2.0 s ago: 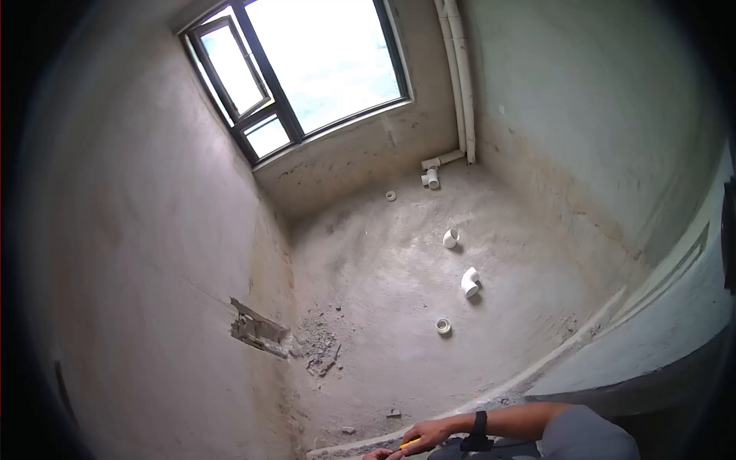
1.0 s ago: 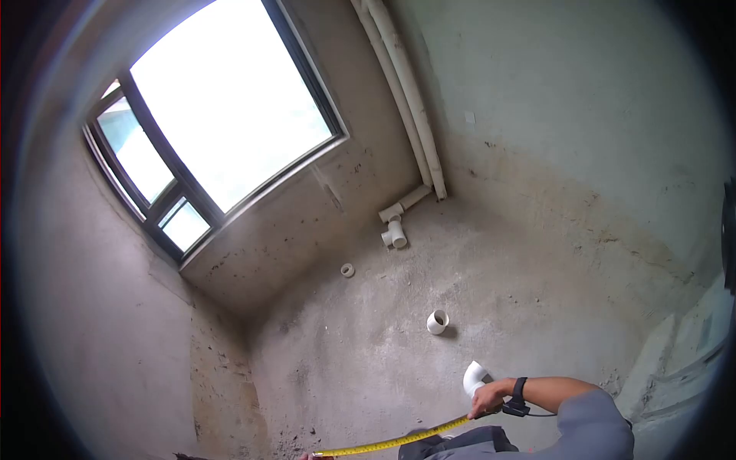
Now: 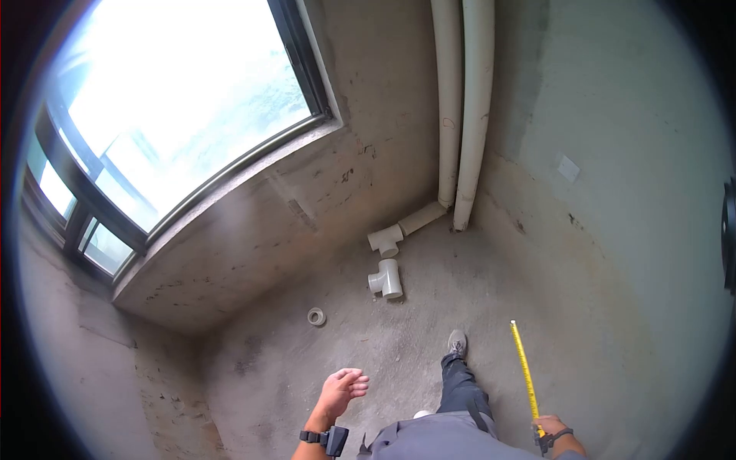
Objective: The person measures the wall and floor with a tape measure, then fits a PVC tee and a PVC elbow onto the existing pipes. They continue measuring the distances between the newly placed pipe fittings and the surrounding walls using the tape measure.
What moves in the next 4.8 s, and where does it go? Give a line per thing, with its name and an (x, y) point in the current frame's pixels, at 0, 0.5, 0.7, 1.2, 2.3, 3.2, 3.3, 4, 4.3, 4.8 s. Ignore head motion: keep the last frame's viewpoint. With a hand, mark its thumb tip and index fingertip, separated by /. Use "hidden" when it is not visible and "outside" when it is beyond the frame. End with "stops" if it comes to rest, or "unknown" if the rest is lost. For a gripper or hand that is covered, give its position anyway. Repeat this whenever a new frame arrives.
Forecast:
yellow tape measure: (539, 432) (526, 255) (517, 246) (477, 239) (442, 244) (392, 224) (387, 232) (345, 217) (331, 192) (326, 194)
left hand: (356, 372)/(362, 373) (381, 247)/(383, 251) (384, 237)/(384, 242) (375, 240)/(364, 245) (380, 244)/(374, 243) (395, 219)/(392, 222) (389, 228)/(385, 230) (346, 213)/(343, 215) (333, 186)/(328, 187) (326, 184)/(322, 185)
right hand: (535, 422)/(535, 423) (515, 247)/(515, 252) (506, 240)/(508, 245) (471, 235)/(472, 238) (436, 238)/(436, 241) (401, 207)/(399, 211) (401, 208)/(399, 212) (396, 175)/(394, 177) (402, 148)/(401, 150) (401, 143)/(401, 145)

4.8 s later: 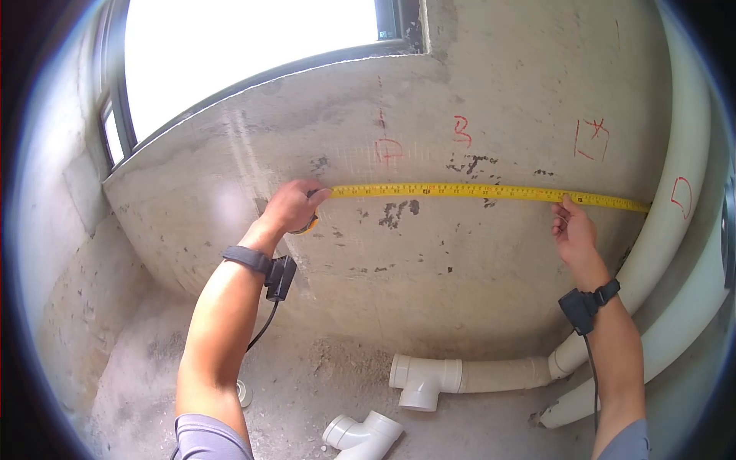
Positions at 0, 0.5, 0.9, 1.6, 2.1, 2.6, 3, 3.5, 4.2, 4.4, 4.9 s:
yellow tape measure: (308, 215) (321, 200) (325, 203) (315, 222) (317, 221) (340, 220) (355, 222) (368, 217) (370, 216) (369, 216) (376, 213)
left hand: (327, 193)/(322, 193) (332, 184)/(327, 183) (328, 189)/(319, 190) (317, 194)/(305, 203) (335, 184)/(324, 190) (357, 181)/(343, 188) (373, 181)/(354, 195) (379, 181)/(359, 200) (384, 178)/(361, 198) (383, 177)/(360, 196) (385, 174)/(362, 188)
right hand: (565, 196)/(561, 201) (567, 189)/(562, 194) (555, 192)/(550, 198) (576, 190)/(568, 197) (598, 198)/(594, 205) (596, 198)/(591, 205) (597, 200)/(592, 207) (598, 197)/(592, 205) (598, 195)/(592, 203) (598, 196)/(593, 203) (594, 190)/(588, 198)

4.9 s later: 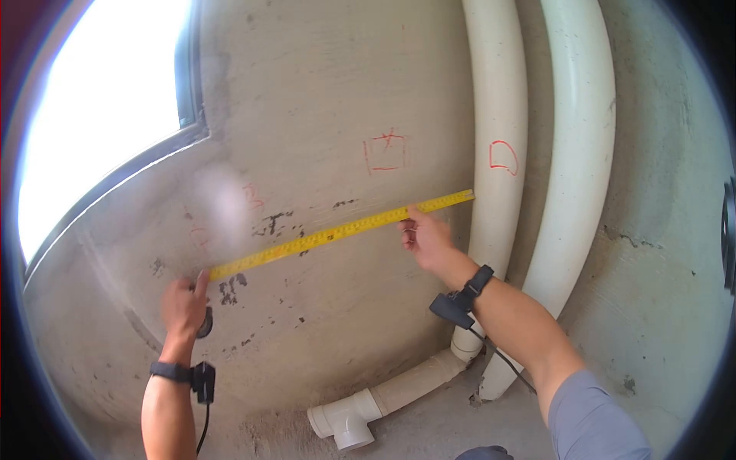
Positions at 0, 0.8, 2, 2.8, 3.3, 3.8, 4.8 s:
yellow tape measure: (205, 319) (259, 368) (276, 353) (268, 354) (262, 354) (251, 408) (198, 457)
left hand: (203, 275)/(192, 293) (281, 318)/(261, 338) (283, 298)/(263, 317) (289, 302)/(265, 321) (290, 299)/(268, 321) (260, 370)/(254, 391) (194, 416)/(203, 437)
right hand: (409, 208)/(405, 218) (495, 229)/(486, 241) (491, 256)/(497, 227) (488, 256)/(495, 225) (499, 246)/(497, 237) (498, 249)/(481, 251) (397, 347)/(397, 348)

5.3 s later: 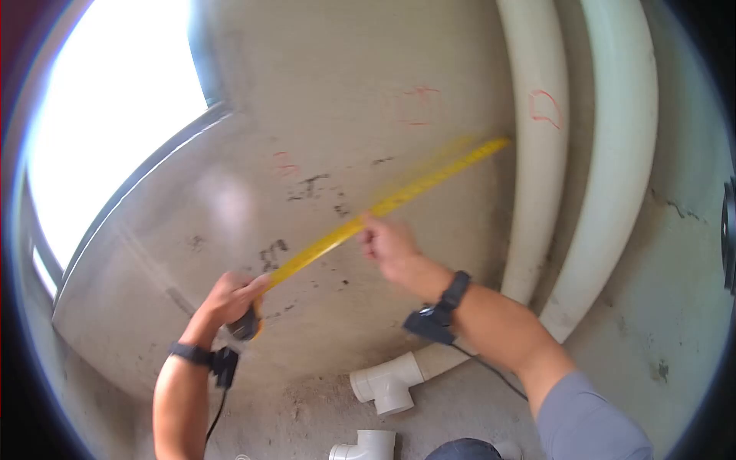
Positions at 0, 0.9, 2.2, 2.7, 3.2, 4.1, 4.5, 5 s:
yellow tape measure: (245, 323) (237, 270) (229, 323) outside hidden hidden hidden hidden
left hand: (271, 283)/(260, 301) (245, 230)/(234, 243) (256, 308)/(247, 300) unknown
right hand: (372, 214)/(370, 228) (406, 166)/(409, 174) (397, 214)/(394, 223) unknown

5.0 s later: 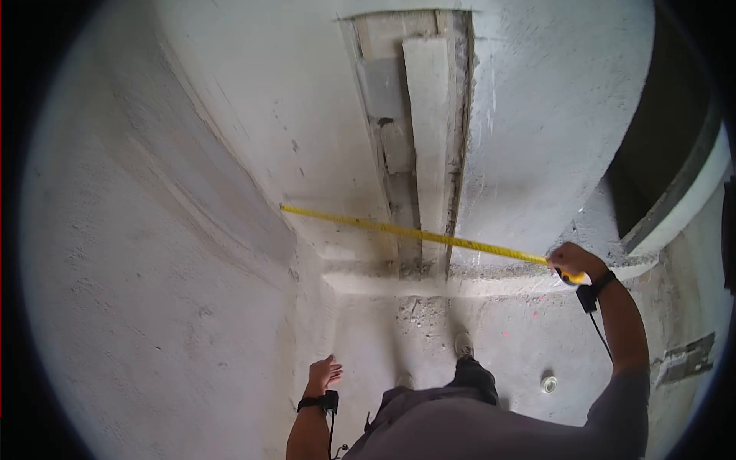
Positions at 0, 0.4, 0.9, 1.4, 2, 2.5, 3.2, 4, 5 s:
yellow tape measure: (570, 274) (535, 217) (523, 217) (523, 220) (503, 224) (493, 227) (493, 231) stops
left hand: (332, 356)/(336, 362) (367, 433)/(370, 437) (382, 434)/(384, 437) (369, 415)/(373, 420) (366, 421)/(369, 425) (374, 431)/(379, 434) (373, 432)/(377, 435) unknown
right hand: (551, 264)/(555, 269) (514, 210)/(521, 215) (504, 211)/(510, 215) (504, 214)/(510, 216) (483, 215)/(491, 219) (473, 216)/(480, 222) (470, 221)/(480, 229) stops

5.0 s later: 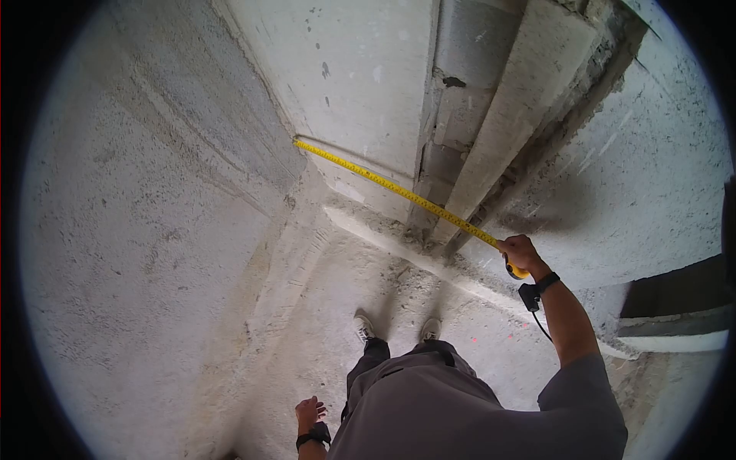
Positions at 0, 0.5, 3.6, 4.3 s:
yellow tape measure: (516, 268) (517, 267) (330, 416) (296, 419)
left hand: (314, 397)/(316, 400) (313, 398)/(316, 400) outside outside
right hand: (498, 243)/(503, 256) (498, 241)/(503, 253) (329, 411)/(335, 412) (291, 427)/(295, 422)

